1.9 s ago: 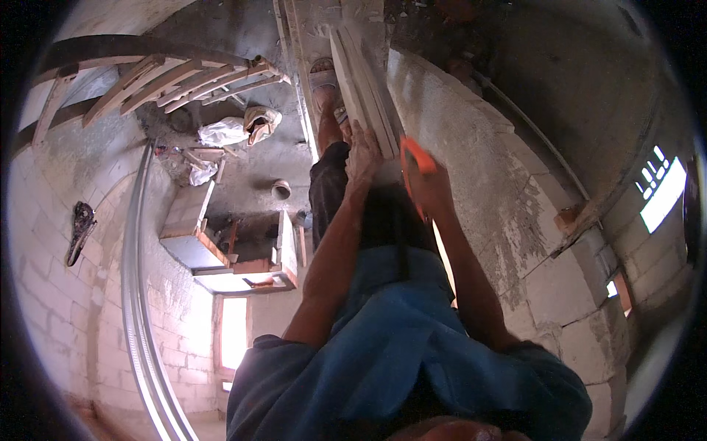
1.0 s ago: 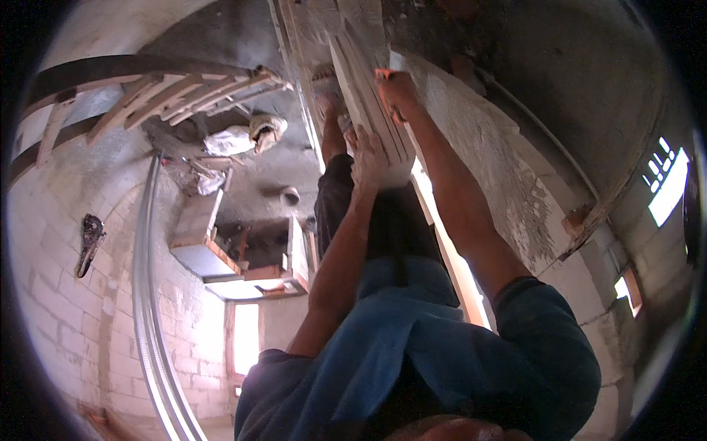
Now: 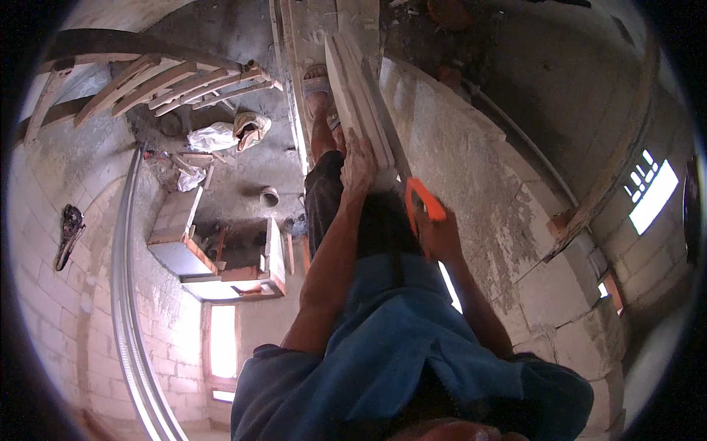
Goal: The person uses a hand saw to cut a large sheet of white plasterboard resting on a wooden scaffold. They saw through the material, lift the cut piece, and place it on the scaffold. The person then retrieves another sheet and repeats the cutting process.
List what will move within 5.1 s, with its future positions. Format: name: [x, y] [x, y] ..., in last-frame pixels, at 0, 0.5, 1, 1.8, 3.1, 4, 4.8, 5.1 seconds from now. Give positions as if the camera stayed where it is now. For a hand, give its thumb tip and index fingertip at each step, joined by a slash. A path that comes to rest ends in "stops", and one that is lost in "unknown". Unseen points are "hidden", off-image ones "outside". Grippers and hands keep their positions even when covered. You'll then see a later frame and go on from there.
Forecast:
hand saw with orange handle: [404, 171] [368, 98] [371, 68] [412, 170] [399, 175] [417, 166] [371, 102] [388, 129]
right hand: [414, 201]/[416, 189] [375, 116]/[375, 106] [376, 80]/[380, 77] [422, 212]/[427, 198] [410, 217]/[415, 200] [433, 192]/[432, 206] [381, 119]/[380, 114] [397, 164]/[402, 146]

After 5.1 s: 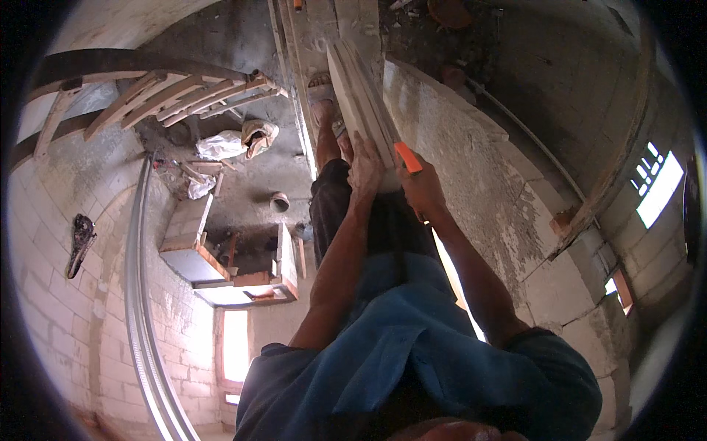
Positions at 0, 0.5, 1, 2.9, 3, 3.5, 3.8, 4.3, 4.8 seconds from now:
hand saw with orange handle: [390, 135] [401, 140] [385, 110] [407, 159] [412, 166] [417, 175] [420, 175] [453, 187] [438, 186]
left hand: [369, 139]/[355, 131] [367, 142]/[351, 136] [373, 143]/[357, 136] [376, 140]/[369, 133] [378, 142]/[370, 132] [378, 141]/[366, 132] [375, 149]/[366, 132] [384, 143]/[370, 127] [405, 157]/[395, 123]
right hand: [399, 169]/[404, 151] [421, 169]/[417, 161] [393, 130]/[395, 129] [418, 195]/[424, 187] [424, 198]/[429, 189] [430, 213]/[432, 202] [434, 219]/[439, 199] [445, 230]/[458, 209] [447, 228]/[453, 211]

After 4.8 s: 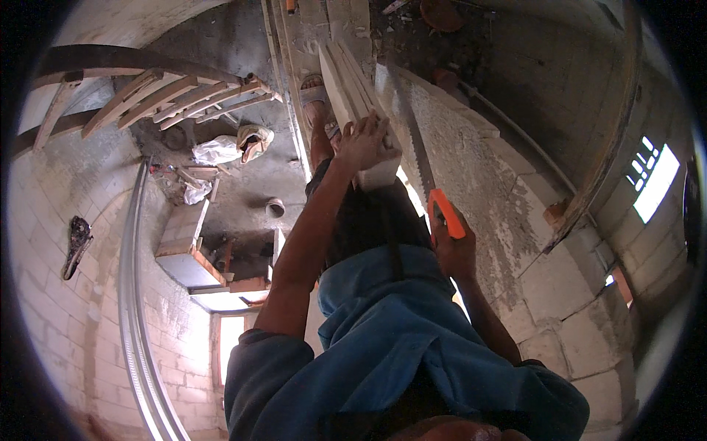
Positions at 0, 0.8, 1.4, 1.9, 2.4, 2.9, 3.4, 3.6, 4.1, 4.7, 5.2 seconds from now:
hand saw with orange handle: [426, 179] [403, 160] [378, 128] [375, 99] [367, 104] [399, 144] [362, 99] [365, 94] [363, 91] [383, 145] [400, 185]
left hand: [395, 153]/[385, 120] [352, 127]/[336, 122] [363, 132]/[346, 131] [370, 145]/[364, 130] [368, 145]/[356, 129] [369, 133]/[351, 124] [364, 145]/[350, 133] [372, 142]/[364, 130] [364, 140]/[353, 127] [364, 141]/[352, 129] [369, 145]/[363, 129]
right hand: [437, 220]/[443, 203] [419, 193]/[420, 181] [388, 151]/[390, 141] [392, 113]/[400, 119] [378, 122]/[382, 126] [414, 169]/[417, 175] [370, 118]/[375, 114] [373, 127]/[376, 114] [369, 121]/[367, 112] [393, 175]/[396, 169] [415, 213]/[414, 197]

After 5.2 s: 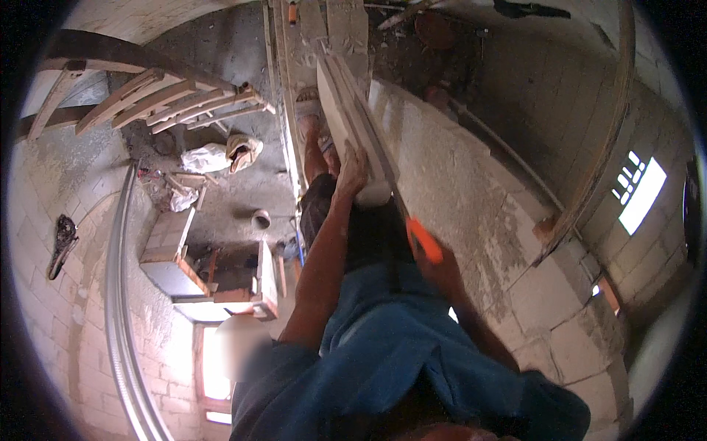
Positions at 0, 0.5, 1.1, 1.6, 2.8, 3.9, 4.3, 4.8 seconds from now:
hand saw with orange handle: [400, 202] [372, 114] [415, 200] [402, 179] [398, 178] [381, 143] [402, 148] [401, 153]
left hand: [366, 160]/[361, 143] [366, 157]/[360, 143] [354, 160]/[356, 145] [361, 151]/[355, 141] [360, 159]/[352, 146] [362, 156]/[358, 142] [359, 155]/[353, 137] [350, 159]/[353, 144]
right hand: [413, 229]/[413, 213] [379, 134]/[383, 135] [433, 243]/[434, 240] [418, 214]/[418, 205] [417, 214]/[417, 206] [389, 176]/[393, 169] [424, 160]/[436, 166] [408, 180]/[407, 171]

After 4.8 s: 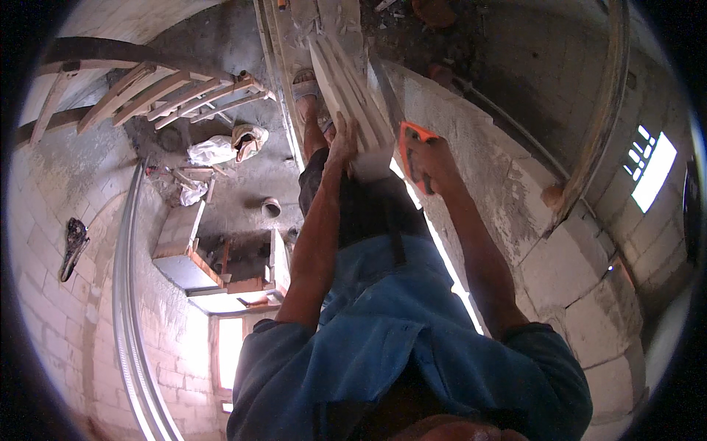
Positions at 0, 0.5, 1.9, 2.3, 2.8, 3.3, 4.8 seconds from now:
hand saw with orange handle: [395, 119] [396, 148] [368, 103] [397, 121] [387, 113] [385, 118] [356, 75]
right hand: [404, 146]/[403, 138] [410, 188]/[413, 173] [381, 123]/[384, 123] [414, 147]/[424, 159] [408, 134]/[417, 148] [399, 140]/[400, 136] [358, 89]/[364, 96]

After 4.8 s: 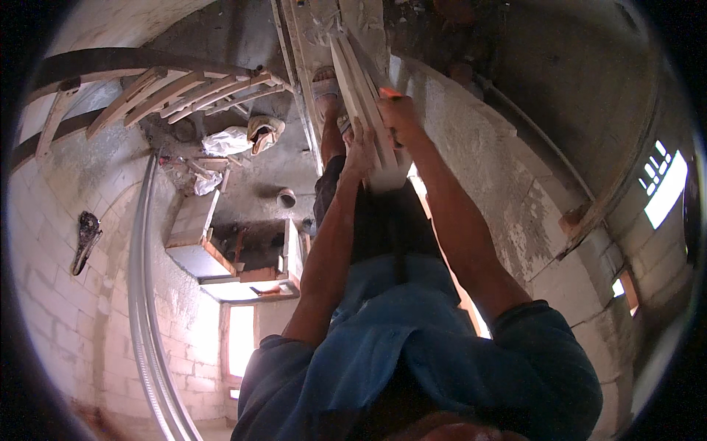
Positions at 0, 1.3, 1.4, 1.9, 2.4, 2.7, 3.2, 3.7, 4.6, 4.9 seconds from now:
hand saw with orange handle: [374, 85] [425, 119] [423, 122] [409, 150] [410, 160] [384, 105] [398, 148] [371, 85] [411, 127] [408, 137]
left hand: [369, 134]/[367, 118] [384, 124]/[368, 102] [371, 116]/[365, 96] [347, 100]/[337, 97] [375, 127]/[361, 121] [372, 125]/[357, 119] [362, 123]/[356, 119] [367, 125]/[354, 116] stops
right hand: [377, 99]/[384, 107] [429, 140]/[431, 136] [427, 149]/[429, 143] [416, 193]/[423, 173] [420, 207]/[427, 182] [391, 132]/[396, 126] [406, 181]/[411, 163] [375, 106]/[380, 106] [429, 142]/[436, 162] [420, 162]/[420, 162]

